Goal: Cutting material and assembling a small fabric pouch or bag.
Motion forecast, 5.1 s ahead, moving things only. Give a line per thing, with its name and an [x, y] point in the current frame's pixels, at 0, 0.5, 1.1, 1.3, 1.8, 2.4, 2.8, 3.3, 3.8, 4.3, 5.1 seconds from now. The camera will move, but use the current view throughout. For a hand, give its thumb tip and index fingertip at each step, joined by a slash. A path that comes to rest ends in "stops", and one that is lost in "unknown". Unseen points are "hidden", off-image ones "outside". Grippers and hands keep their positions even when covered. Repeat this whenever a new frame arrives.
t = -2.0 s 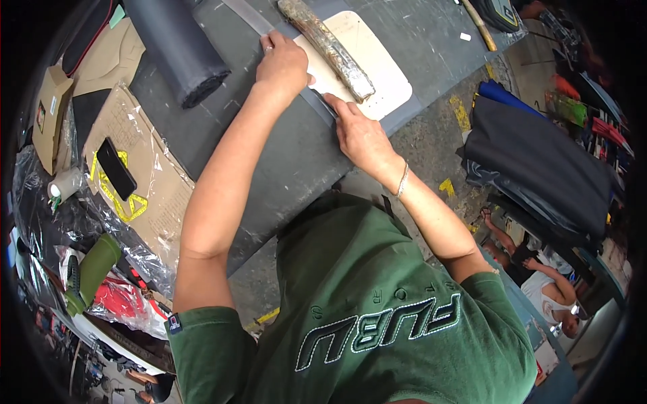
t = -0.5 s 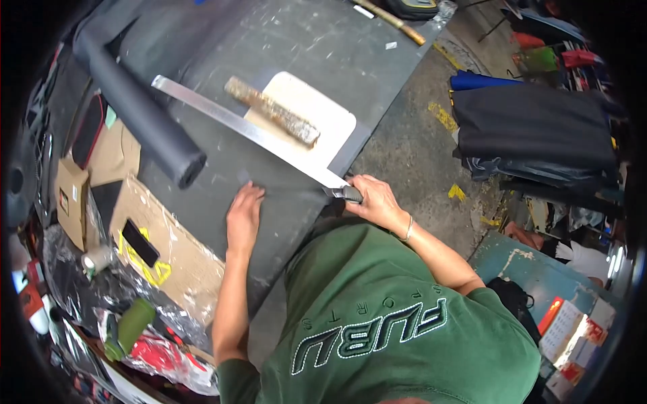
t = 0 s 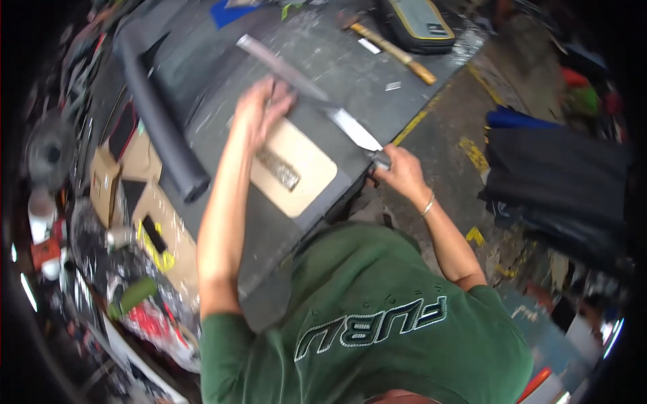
long steel ruler: [315, 96] [277, 101] [279, 200] [291, 211] [296, 216] [297, 215] [296, 214] [297, 215] [296, 215] [297, 215] [285, 216]
utility knife: [379, 159] [391, 126] [351, 136] [357, 136] [339, 152] [337, 148] [337, 148] [337, 148] [338, 148] [337, 148] [301, 208]
gray fabric strip: [280, 96] [367, 25] hidden hidden hidden hidden hidden hidden hidden hidden hidden
left hand: [268, 79]/[271, 76] [251, 144]/[220, 124] [276, 233]/[255, 239] [278, 232]/[260, 244] [277, 224]/[260, 234] [279, 224]/[262, 234] [279, 225]/[263, 233] [279, 224]/[263, 234] [279, 223]/[263, 233] [280, 224]/[263, 235] [284, 219]/[264, 236]
right hand: [381, 169]/[388, 157] [400, 131]/[396, 115] [362, 131]/[348, 128] [369, 139]/[343, 128] [349, 155]/[333, 152] [348, 154]/[335, 146] [347, 155]/[335, 144] [347, 156]/[336, 144] [348, 157]/[339, 142] [348, 157]/[339, 142] [310, 198]/[293, 207]

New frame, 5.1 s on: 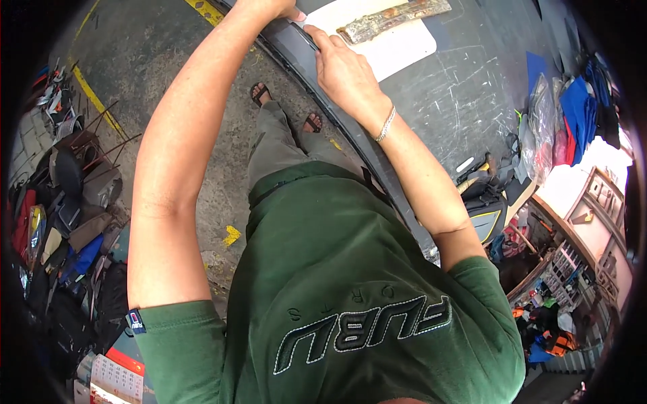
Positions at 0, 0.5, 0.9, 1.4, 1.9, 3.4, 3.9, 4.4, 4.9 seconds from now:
long steel ruler: [300, 18] [301, 24] [312, 40] [332, 57] [327, 48] [453, 166] stops
utility knife: [310, 40] [315, 48] [350, 95] [352, 98] [385, 123] [403, 156] [326, 90] [327, 82] [326, 101]
gray fabric strip: [298, 48] [298, 48] [298, 48] [298, 48] [329, 85] hidden hidden hidden hidden
left hand: [290, 17]/outside [313, 23]/outside [288, 21]/outside [319, 64]/[311, 31] [322, 66]/[312, 35] [339, 45]/[378, 7] [332, 57]/[384, 24] [325, 55]/[385, 21] [312, 53]/[357, 33]
right hand: [323, 55]/[315, 30] [330, 63]/[317, 38] [367, 119]/[356, 90] [366, 118]/[357, 89] [380, 136]/[391, 114] [405, 153]/[413, 154] [321, 95]/[334, 100] [321, 92]/[333, 96] [316, 97]/[316, 111]

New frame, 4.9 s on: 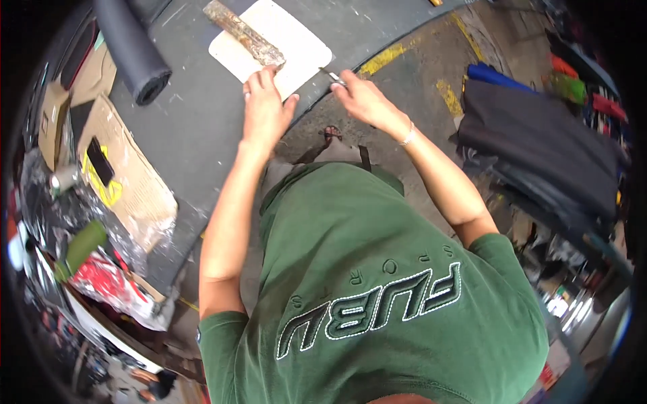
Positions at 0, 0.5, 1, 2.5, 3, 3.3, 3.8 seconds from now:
utility knife: [337, 79] [317, 102] [315, 101] [258, 30] [255, 71] [264, 29] outside
worn metal weight bar: [245, 34] [245, 34] [245, 34] [246, 35] [243, 81] stops
roll of dark gray fabric: [129, 45] [129, 45] [129, 45] [129, 45] [129, 45] [129, 45] [97, 19]
left hand: [294, 94]/[273, 63] [295, 102]/[304, 83] [294, 102]/[304, 83] [278, 102]/[277, 84] [278, 100]/[271, 87] [288, 101]/[281, 82] [164, 64]/[149, 51]
right hand: [335, 87]/[345, 86] [314, 105]/[327, 109] [314, 107]/[324, 110] [256, 51]/[267, 35] [269, 73]/[249, 67] [265, 37]/[255, 29] outside

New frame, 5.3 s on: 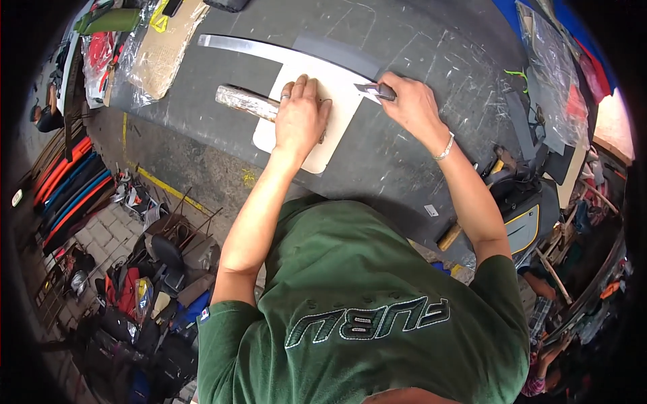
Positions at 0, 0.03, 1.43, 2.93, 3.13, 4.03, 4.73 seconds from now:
long steel ruler: [298, 59] [300, 57] [320, 51] [323, 55] [321, 55] [304, 59] [316, 65]
utility knife: [379, 91] [378, 91] [433, 139] [432, 137] [432, 135] hidden hidden
left hand: [328, 99]/[314, 84] [329, 97]/[314, 84] [328, 75]/[278, 50] [331, 76]/[280, 50] [330, 75]/[280, 49] [343, 77]/[285, 47] [342, 80]/[282, 46]
right hand: [383, 96]/[388, 88] [385, 94]/[388, 86] [436, 142]/[432, 117] [434, 141]/[432, 116] [434, 140]/[432, 115] [331, 79]/[313, 46] [343, 76]/[322, 52]

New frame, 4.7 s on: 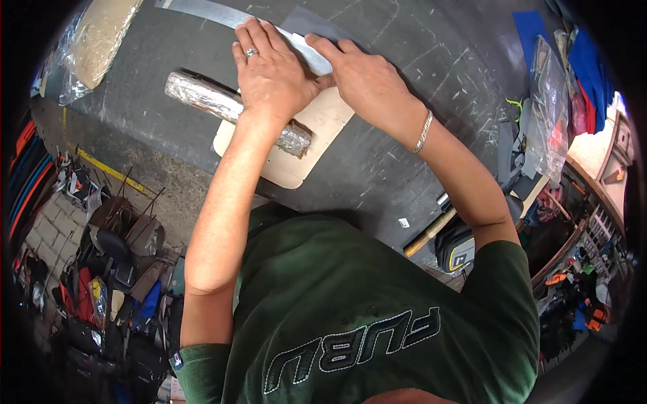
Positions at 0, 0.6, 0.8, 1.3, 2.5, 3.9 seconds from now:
long steel ruler: [308, 56] [310, 52] [320, 58] [330, 11] hidden outside
utility knife: hidden [406, 118] [429, 132] [448, 69] [290, 103] [384, 78]
wide gray fabric offcut: [313, 24] [313, 24] [343, 45] [337, 1] hidden hidden
left hand: [331, 75]/[264, 21] [341, 77]/[265, 19] [353, 58]/[278, 8] outside unknown
right hand: [339, 74]/[319, 39] [422, 139]/[415, 113] [415, 145]/[429, 121] [436, 83]/[457, 77] [329, 100]/[363, 73] [448, 94]/[417, 67]

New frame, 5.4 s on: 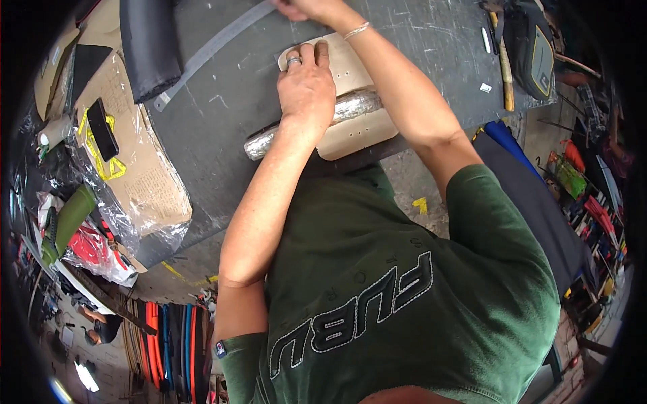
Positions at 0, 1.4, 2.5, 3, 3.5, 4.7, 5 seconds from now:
utility knife: hidden outside [421, 235] [394, 237] [387, 230] [543, 205] [552, 204]
left hand: [322, 81]/[320, 42] [313, 69]/[315, 43] [563, 271]/[556, 245] [548, 339]/[542, 335] [538, 320]/[534, 316] [523, 372]/[554, 362] outside
right hand: outside [250, 11]/outside [424, 230]/[418, 232] [397, 233]/[392, 229] [389, 227]/[382, 227] [538, 211]/[541, 202] [547, 213]/[554, 204]

